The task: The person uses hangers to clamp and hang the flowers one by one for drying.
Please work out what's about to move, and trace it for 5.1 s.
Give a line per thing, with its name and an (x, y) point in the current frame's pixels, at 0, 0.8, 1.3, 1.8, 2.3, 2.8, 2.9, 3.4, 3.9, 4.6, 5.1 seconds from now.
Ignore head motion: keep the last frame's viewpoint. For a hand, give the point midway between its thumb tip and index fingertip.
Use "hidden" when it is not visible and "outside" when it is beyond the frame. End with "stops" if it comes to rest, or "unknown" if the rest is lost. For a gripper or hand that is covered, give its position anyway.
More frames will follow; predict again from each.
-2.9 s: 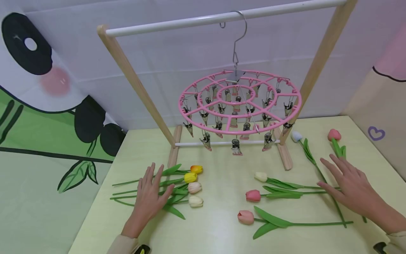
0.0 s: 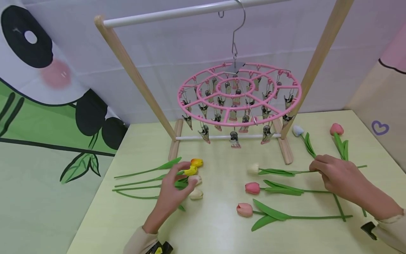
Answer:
cream white tulip: (294, 172) (288, 172) (280, 172) (273, 173) (264, 173) (258, 174) (258, 176) (255, 178) (249, 183) (247, 195) (246, 196)
left hand: (189, 172) (199, 175) (204, 175) (213, 172) (222, 173) (234, 172) (235, 172) (246, 172) (248, 170) (247, 174) (242, 174)
right hand: (309, 171) (306, 168) (298, 165) (289, 164) (282, 163) (270, 165) (267, 167) (263, 173) (254, 176) (238, 180) (232, 183)

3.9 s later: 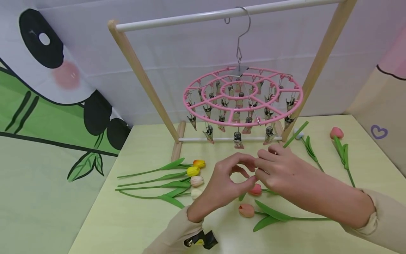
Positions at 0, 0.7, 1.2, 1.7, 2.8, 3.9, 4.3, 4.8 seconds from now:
cream white tulip: (252, 181) (251, 192) (249, 193) (242, 181) (230, 171) (225, 166) stops
left hand: (251, 169) (250, 173) (245, 173) (237, 173) (223, 163) (218, 156) (217, 154) (215, 150)
right hand: (257, 175) (242, 178) (237, 179) unknown

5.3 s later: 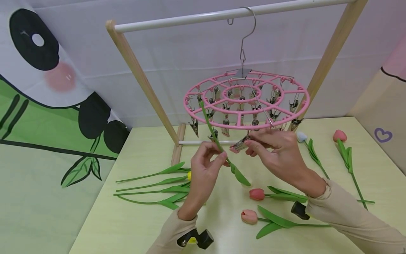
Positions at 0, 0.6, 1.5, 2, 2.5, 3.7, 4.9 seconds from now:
cream white tulip: (230, 164) (235, 159) (237, 157) (226, 155) (220, 153) (199, 139) (199, 139)
left hand: (218, 151) (219, 147) (217, 147) (207, 145) (201, 145) (218, 144) (216, 143)
right hand: (240, 141) (238, 144) (234, 149) (236, 156) (244, 160) (271, 163) (295, 178)

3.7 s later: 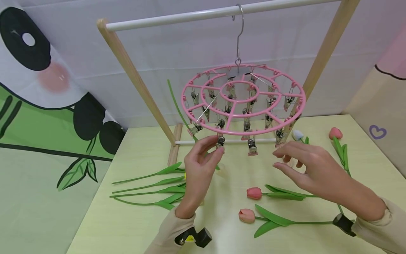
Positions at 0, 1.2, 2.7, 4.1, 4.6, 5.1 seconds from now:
right hand: (267, 162) (292, 176) (311, 194) (317, 198) (322, 197) (320, 194)

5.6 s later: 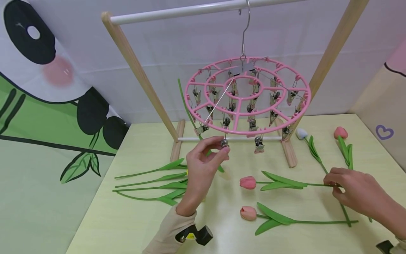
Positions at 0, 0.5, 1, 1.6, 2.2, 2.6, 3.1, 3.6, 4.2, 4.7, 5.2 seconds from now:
deep pink tulip: (304, 185) (303, 182) (300, 181) (296, 181) (290, 179) (285, 178) (281, 177) (277, 177) (275, 176) (271, 179) (264, 182)
left hand: (221, 145) (222, 145) (222, 144) (222, 145) (221, 144) (221, 144) (220, 147) (220, 152) (230, 158) (241, 162) (250, 166)
right hand: (324, 189) (324, 185) (321, 181) (317, 176) (314, 171) (308, 168) (303, 165) (299, 163) (294, 157) (284, 161) (273, 165)

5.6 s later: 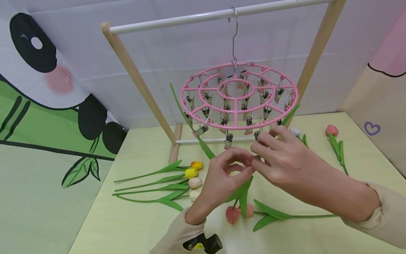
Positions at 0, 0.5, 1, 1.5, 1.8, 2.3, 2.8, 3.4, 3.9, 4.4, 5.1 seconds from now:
deep pink tulip: (250, 176) (244, 176) (235, 164) (227, 154) (224, 152) stops
left hand: (247, 163) (241, 163) (227, 156) (217, 146) (214, 143) (212, 142) (211, 142) (211, 142) (213, 141) (216, 140) (212, 140)
right hand: (252, 157) (244, 161) (249, 152) (249, 147) (245, 148) (228, 143) (221, 138) (228, 139) (234, 137) (232, 138) (227, 142)

